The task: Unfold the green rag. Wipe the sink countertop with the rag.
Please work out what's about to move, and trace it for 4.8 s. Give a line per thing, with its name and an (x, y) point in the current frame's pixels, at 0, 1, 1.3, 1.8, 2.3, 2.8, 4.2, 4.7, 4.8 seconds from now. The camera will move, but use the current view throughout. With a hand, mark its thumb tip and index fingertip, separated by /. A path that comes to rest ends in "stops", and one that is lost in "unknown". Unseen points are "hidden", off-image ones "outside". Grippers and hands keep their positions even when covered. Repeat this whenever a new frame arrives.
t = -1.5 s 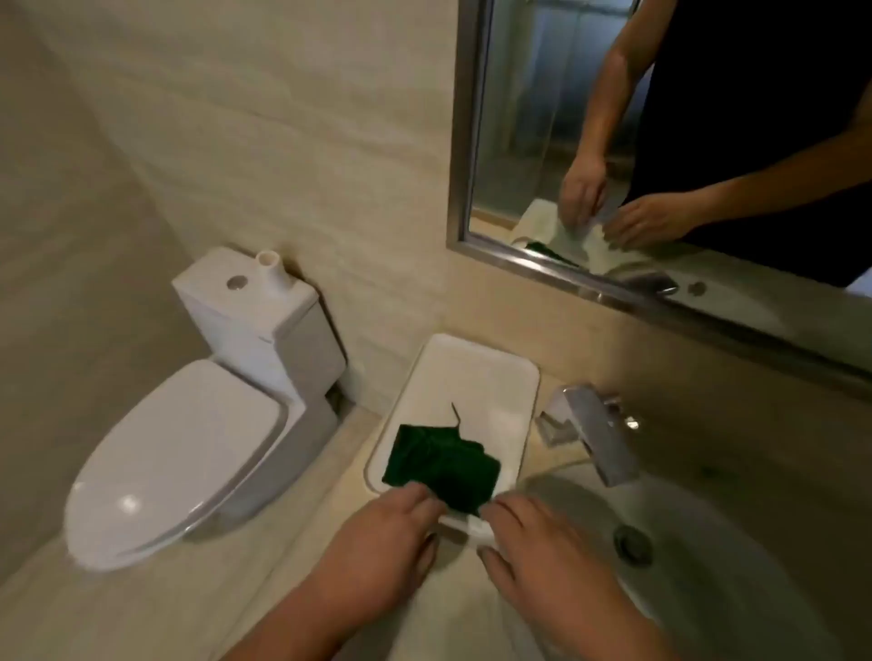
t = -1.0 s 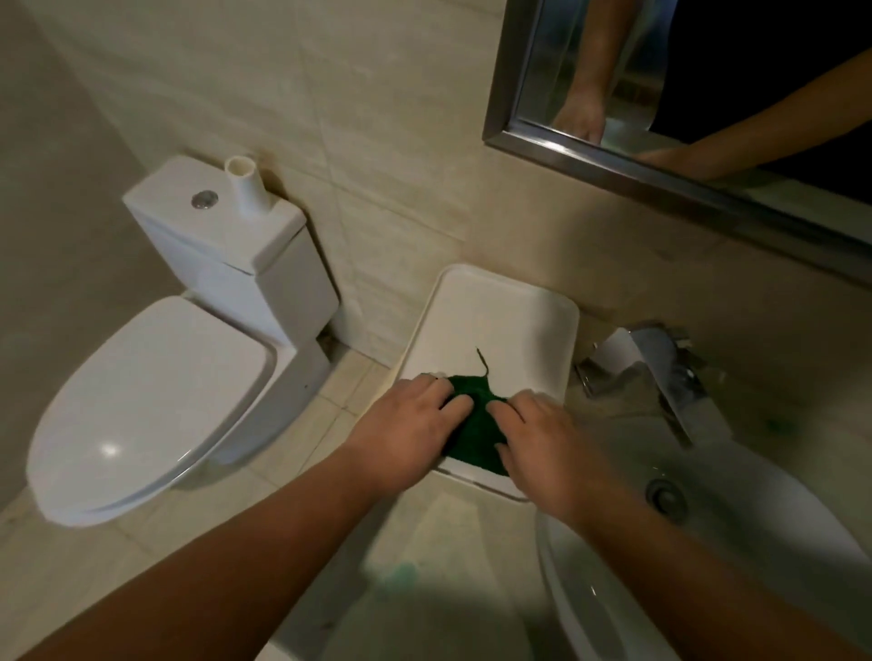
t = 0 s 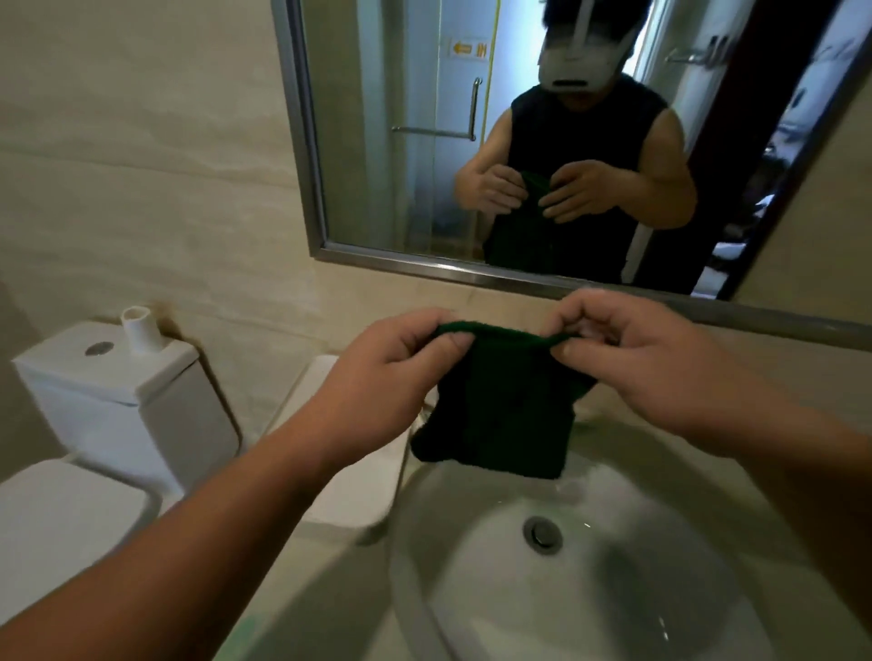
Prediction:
green rag: (501, 401) outside outside outside outside outside outside outside outside
left hand: (460, 337)/(478, 361) outside outside outside outside/(852, 617) outside outside outside outside

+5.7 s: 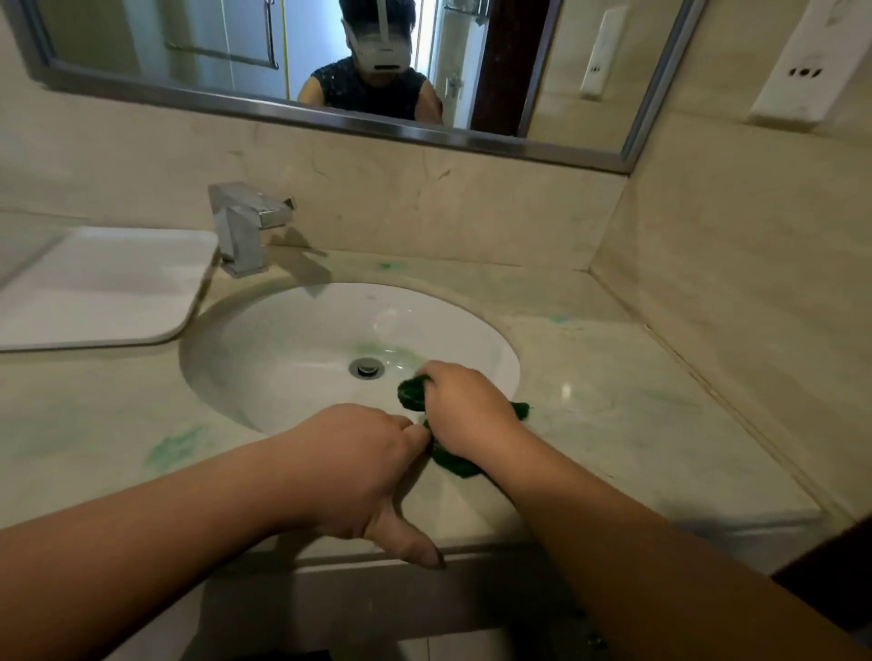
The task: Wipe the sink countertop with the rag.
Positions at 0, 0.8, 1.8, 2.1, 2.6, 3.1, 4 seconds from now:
green rag: (447, 425) (532, 399) (668, 396) (497, 367) (605, 382) (564, 344) (606, 320)
left hand: (438, 557)/(412, 456) (431, 563)/(395, 458) (549, 469)/(532, 385) (543, 459)/(509, 404) (520, 453)/(466, 430) (522, 419)/(476, 408) (461, 326)/(460, 278)
right hand: (439, 393)/(422, 382) (533, 367)/(517, 373) (623, 374)/(621, 389) (499, 344)/(481, 350) (584, 381)/(589, 362) (569, 328)/(557, 324) (597, 317)/(604, 312)

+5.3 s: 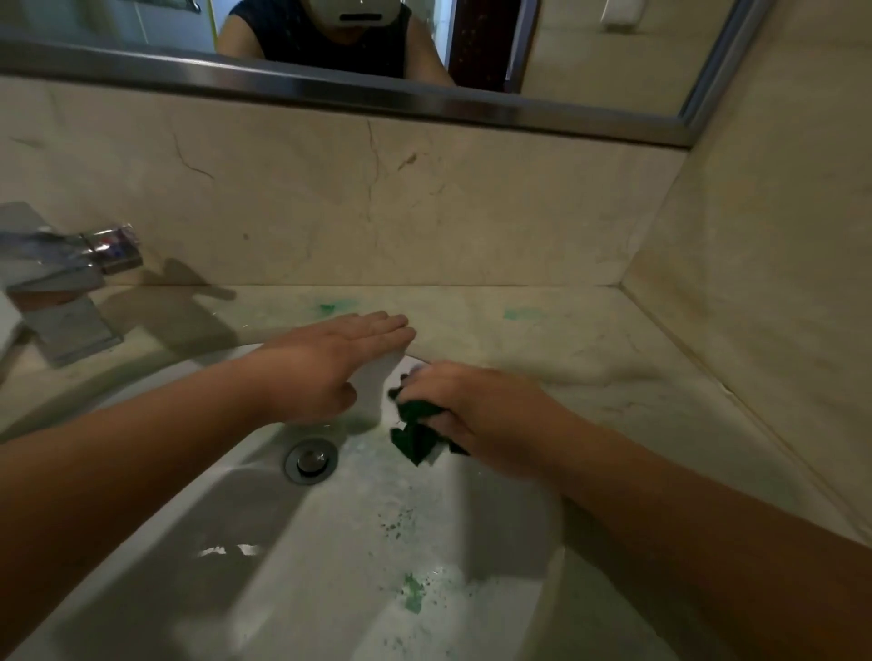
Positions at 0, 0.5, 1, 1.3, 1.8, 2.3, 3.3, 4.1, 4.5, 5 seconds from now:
green rag: (422, 423) (485, 363) (502, 438) (547, 406) (596, 306) (448, 376) (443, 316) (548, 338) (525, 381) (505, 311)
left hand: (346, 383)/(411, 318) (353, 383)/(412, 317) (353, 382)/(414, 320) (354, 382)/(415, 316) (360, 385)/(414, 315) (333, 357)/(415, 317) (352, 375)/(409, 313) stops
right hand: (421, 413)/(407, 414) (486, 374)/(475, 345) (505, 446)/(479, 432) (572, 422)/(537, 381) (596, 319)/(606, 319) (462, 367)/(430, 356) (459, 326)/(445, 298) (573, 352)/(545, 325) (552, 404)/(512, 366) (510, 325)/(500, 301)

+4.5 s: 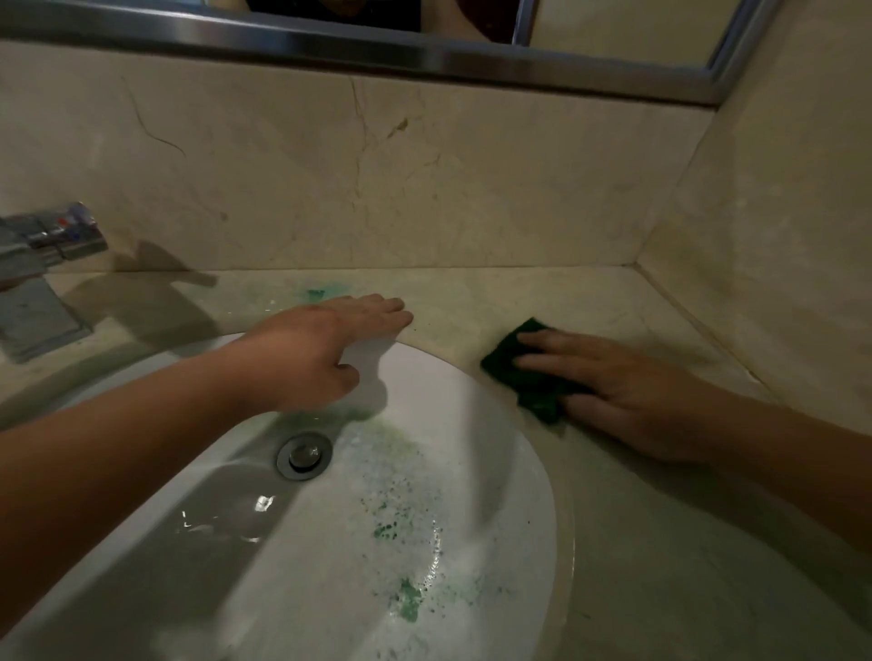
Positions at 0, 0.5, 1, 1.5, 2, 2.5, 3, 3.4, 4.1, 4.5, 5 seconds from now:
green rag: (531, 372) (509, 294) (542, 297) (367, 332) (415, 287) (301, 292) (370, 301) (372, 277) (326, 301) (218, 294) (217, 293)
left hand: (337, 367)/(407, 306) (342, 367)/(407, 304) (189, 382)/(253, 304) (164, 396)/(222, 308) (165, 383)/(218, 294) (167, 385)/(216, 301) (167, 383)/(217, 299) (167, 385)/(218, 298) (96, 444)/(148, 330) (76, 439)/(128, 332) (57, 441)/(101, 379)
right hand: (561, 397)/(517, 355) (515, 310)/(505, 284) (540, 302)/(538, 292) (374, 323)/(338, 309) (423, 290)/(415, 276) (302, 288)/(290, 276) (368, 298)/(348, 274) (361, 260)/(335, 248) (333, 309)/(321, 268) (228, 300)/(227, 262) (230, 301)/(219, 262)

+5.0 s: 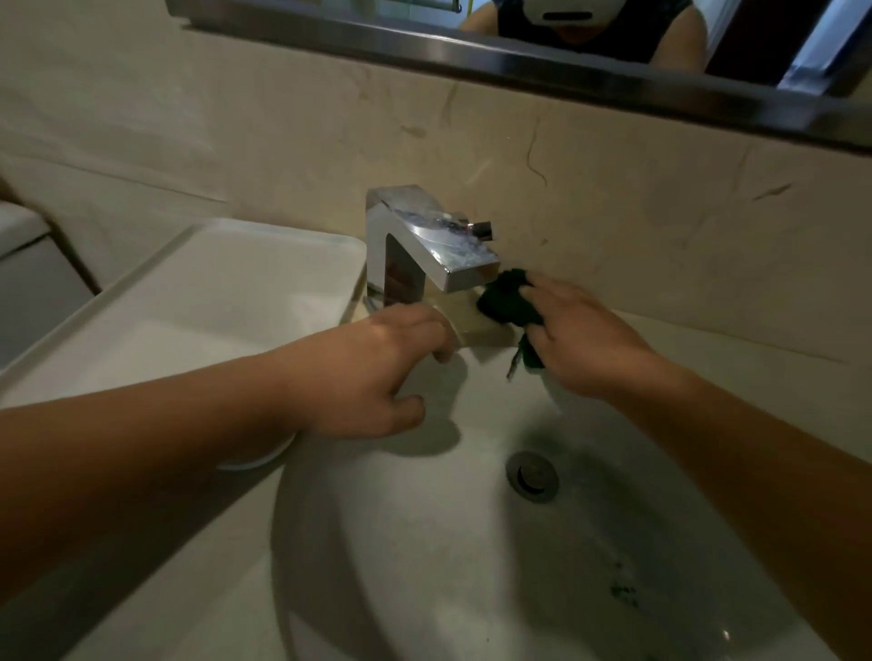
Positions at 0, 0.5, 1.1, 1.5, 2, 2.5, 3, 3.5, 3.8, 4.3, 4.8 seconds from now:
green rag: (515, 308) (515, 314) (699, 346) (545, 320) outside outside outside outside hidden hidden hidden
left hand: (416, 407)/(442, 364) (408, 412)/(434, 367) (479, 397)/(530, 325) (490, 385)/(534, 325) (612, 428)/(666, 347) (604, 425)/(669, 349) outside/(819, 560) outside outside unknown
right hand: (531, 320)/(520, 281) (532, 329)/(517, 290) (701, 364)/(700, 337) (558, 333)/(548, 301) outside outside outside outside unknown

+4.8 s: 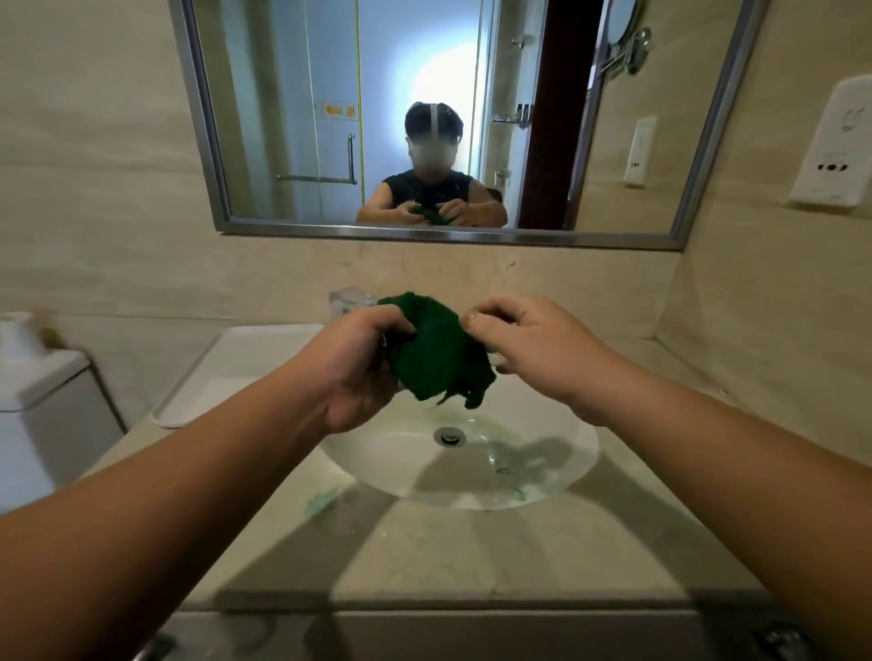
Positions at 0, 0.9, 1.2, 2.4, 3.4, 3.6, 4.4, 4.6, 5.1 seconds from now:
green rag: (436, 350) (191, 500) (296, 594) (498, 525) (435, 505) (291, 499) (371, 427) (291, 528) (425, 472)
left hand: (412, 335)/(427, 321) (191, 513)/(215, 461) outside/(331, 584) (499, 523)/(506, 500) (431, 504)/(437, 473) (299, 526)/(313, 472) (365, 429)/(369, 410) (301, 520)/(318, 448) (429, 470)/(419, 472)
right hand: (456, 312)/(458, 328) (397, 501)/(401, 463) (513, 595)/(475, 498) (525, 432)/(507, 453) (521, 496)/(513, 511) (522, 568)/(486, 495) (496, 608)/(462, 490) stops

